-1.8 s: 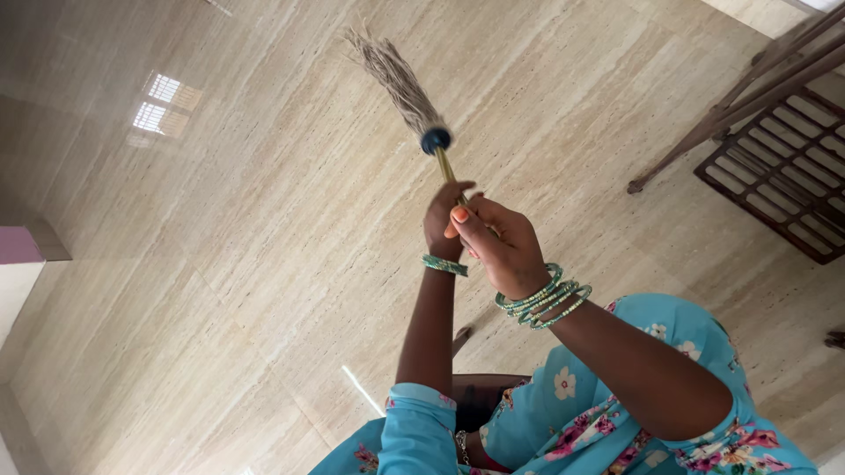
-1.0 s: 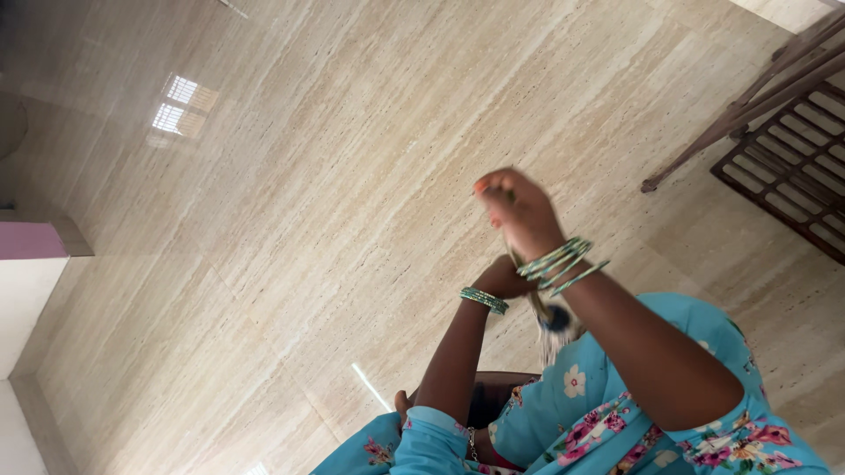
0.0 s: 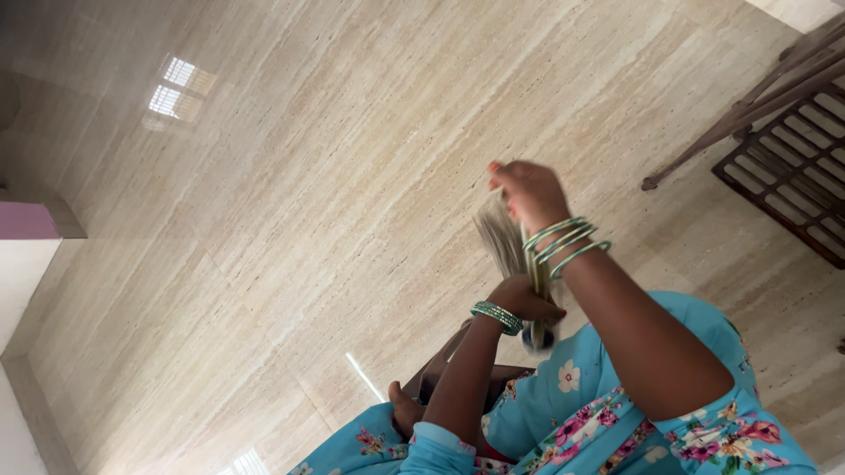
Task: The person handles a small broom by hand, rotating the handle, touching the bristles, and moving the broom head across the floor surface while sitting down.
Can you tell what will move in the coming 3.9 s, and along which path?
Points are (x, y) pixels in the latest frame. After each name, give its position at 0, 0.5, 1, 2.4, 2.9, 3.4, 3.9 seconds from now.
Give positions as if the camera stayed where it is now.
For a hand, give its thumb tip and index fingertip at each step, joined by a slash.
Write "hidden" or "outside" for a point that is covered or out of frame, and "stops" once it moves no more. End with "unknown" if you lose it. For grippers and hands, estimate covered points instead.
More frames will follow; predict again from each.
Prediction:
small string mop with gold handle and blue collar: (537, 332) (519, 275) (458, 123) (465, 108) (537, 333) (504, 267) (439, 120)
left hand: (560, 315)/(548, 311) (529, 244)/(535, 239) (499, 193)/(492, 184) (503, 181)/(490, 165) (555, 333)/(545, 330) (508, 240)/(518, 240) (483, 186)/(466, 173)
right hand: (493, 167)/(495, 184) (439, 226)/(454, 241) (438, 242)/(455, 249) (455, 237)/(462, 248) (470, 186)/(477, 209) (430, 230)/(435, 233) (426, 242)/(445, 257)

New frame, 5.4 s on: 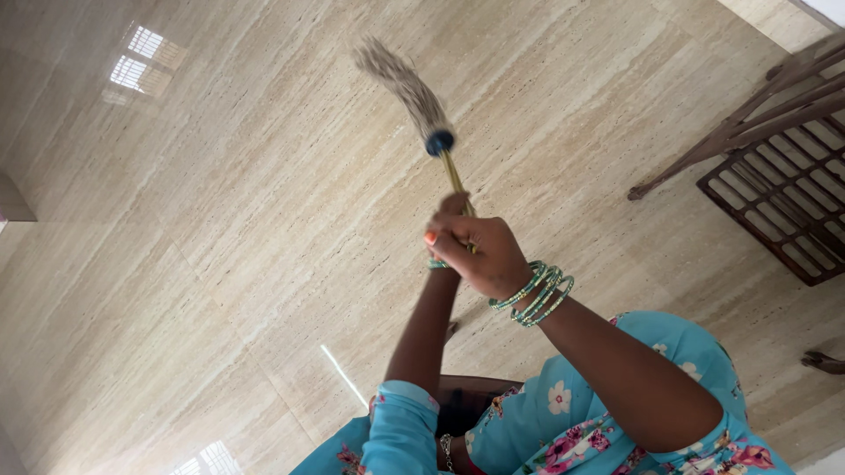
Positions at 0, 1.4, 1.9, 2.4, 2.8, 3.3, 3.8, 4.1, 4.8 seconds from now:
small string mop with gold handle and blue collar: (441, 144) (395, 166) (493, 313) (437, 313) (480, 309) (448, 244) (466, 254) (452, 175) (347, 268)
left hand: (472, 208)/(468, 197) (434, 229)/(434, 219) (597, 298)/(598, 286) (458, 275)/(481, 259) (428, 276)/(421, 273) (478, 250)/(477, 239) (487, 249)/(499, 237) (473, 249)/(491, 235) (443, 281)/(418, 254)
right hand: (433, 240)/(442, 257) (428, 246)/(440, 269) (427, 262)/(461, 277) (411, 316)/(418, 281) (448, 294)/(469, 270) (460, 314)/(490, 267) (517, 250)/(534, 232) (498, 245)/(539, 185) (442, 311)/(423, 263)

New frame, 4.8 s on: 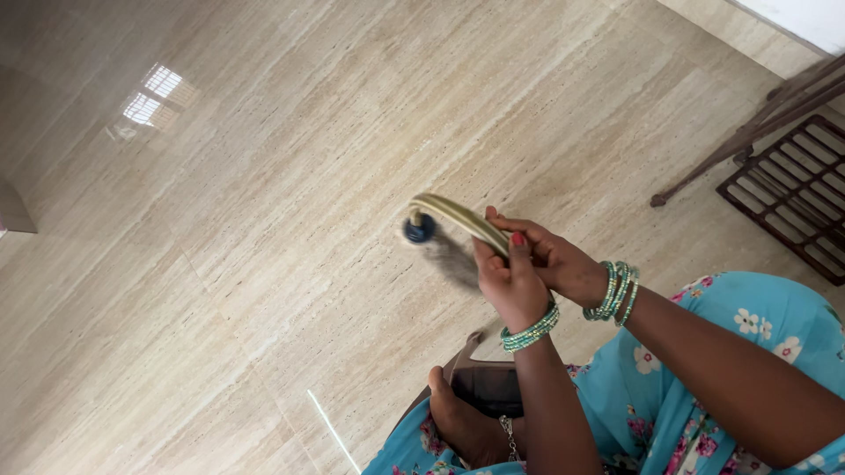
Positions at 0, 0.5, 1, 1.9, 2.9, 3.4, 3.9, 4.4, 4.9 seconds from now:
small string mop with gold handle and blue collar: (419, 226) (458, 264) (568, 169) (394, 294) (402, 255) (444, 294) (668, 145) (491, 237) (387, 300)
left hand: (516, 239)/(489, 215) (535, 231)/(551, 226) (458, 246)/(494, 238) (481, 243)/(492, 246) (442, 257)/(442, 249) (518, 260)/(521, 260) (584, 234)/(606, 223) (499, 252)/(492, 241) (498, 250)/(474, 256)
right hand: (514, 269)/(494, 223) (548, 223)/(545, 228) (509, 293)/(486, 245) (509, 261)/(525, 294) (494, 279)/(485, 287) (521, 232)/(527, 225) (625, 165)/(641, 152) (507, 261)/(494, 245) (521, 264)/(528, 249)

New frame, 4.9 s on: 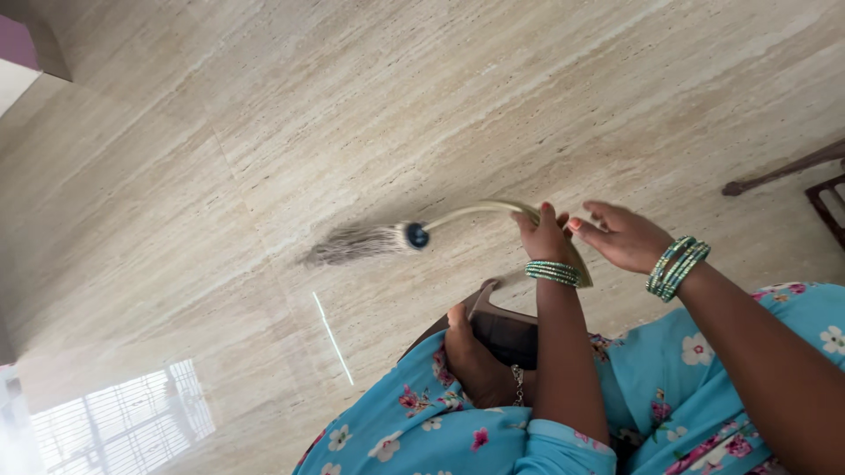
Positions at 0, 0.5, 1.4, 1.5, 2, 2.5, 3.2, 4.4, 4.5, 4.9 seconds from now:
small string mop with gold handle and blue collar: (417, 235) (702, 148) (386, 237) (389, 244) (572, 206) (689, 139) (438, 249) (458, 180) (415, 206) (483, 229)
left hand: (547, 204)/(517, 206) (632, 222)/(642, 241) (487, 203)/(466, 186) (504, 198)/(479, 194) (619, 202)/(645, 207) (542, 208)/(569, 208) (550, 201)/(513, 207) (516, 206)/(480, 175) (513, 203)/(465, 178) (563, 208)/(563, 205)
right hand: (573, 223)/(581, 209) (782, 119)/(768, 117) (544, 235)/(530, 225) (543, 239)/(531, 227) (628, 178)/(655, 173) (593, 188)/(576, 190) (576, 208)/(566, 227) (559, 224)/(539, 241) (560, 226)/(538, 240) (560, 230)/(573, 237)

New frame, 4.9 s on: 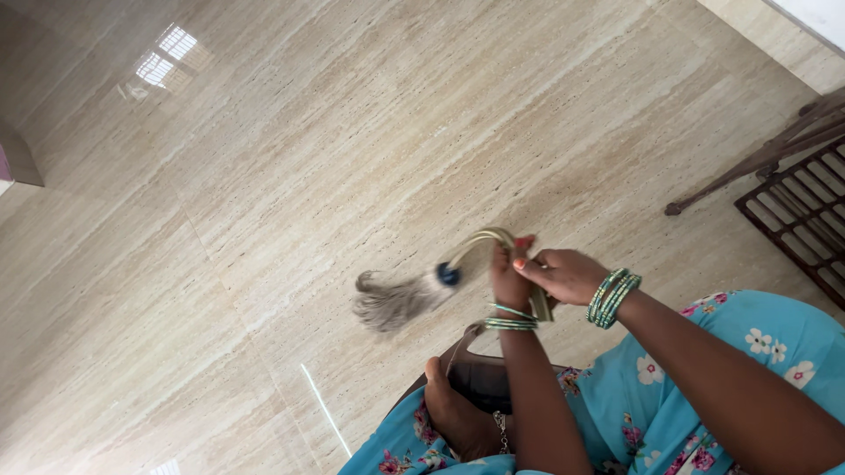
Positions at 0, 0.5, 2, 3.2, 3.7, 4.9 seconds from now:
small string mop with gold handle and blue collar: (449, 273) (566, 193) (541, 223) (544, 289) (544, 284) (519, 177)
left hand: (520, 243)/(520, 240) (482, 257)/(495, 225) (575, 260)/(566, 225) (563, 264)/(551, 238) (569, 285)/(524, 249) (619, 236)/(599, 187)
right hand: (517, 264)/(533, 269) (553, 221)/(553, 209) (568, 221)/(564, 255) (557, 240)/(555, 258) (523, 253)/(519, 270) (608, 166)/(599, 164)

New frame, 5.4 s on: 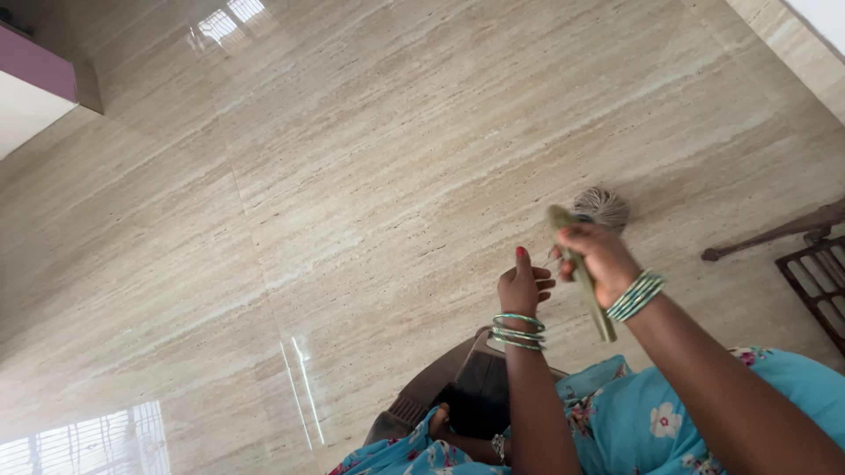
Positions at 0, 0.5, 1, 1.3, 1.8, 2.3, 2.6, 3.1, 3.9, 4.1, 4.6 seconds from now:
small string mop with gold handle and blue collar: (578, 222) (458, 237) (656, 191) (675, 207) (442, 216) (539, 222) (633, 150) (532, 237) (537, 233) (626, 160) (587, 183)
left hand: (527, 248)/(548, 261) (523, 240)/(526, 225) (624, 262)/(632, 254) (601, 264)/(611, 264) (614, 266)/(591, 255) (600, 256)/(610, 244) (600, 258)/(616, 246) (516, 259)/(543, 252) (579, 251)/(589, 247) (536, 240)/(546, 235) (520, 248)/(536, 253)
right hand: (564, 233)/(556, 234) (568, 210)/(568, 217) (637, 170)/(649, 163) (569, 224)/(580, 224) (586, 204)/(556, 172) (604, 196)/(626, 183) (597, 187)/(640, 148) (520, 258)/(515, 246) (645, 185)/(644, 188) (670, 161)/(662, 157) (537, 255)/(538, 247)

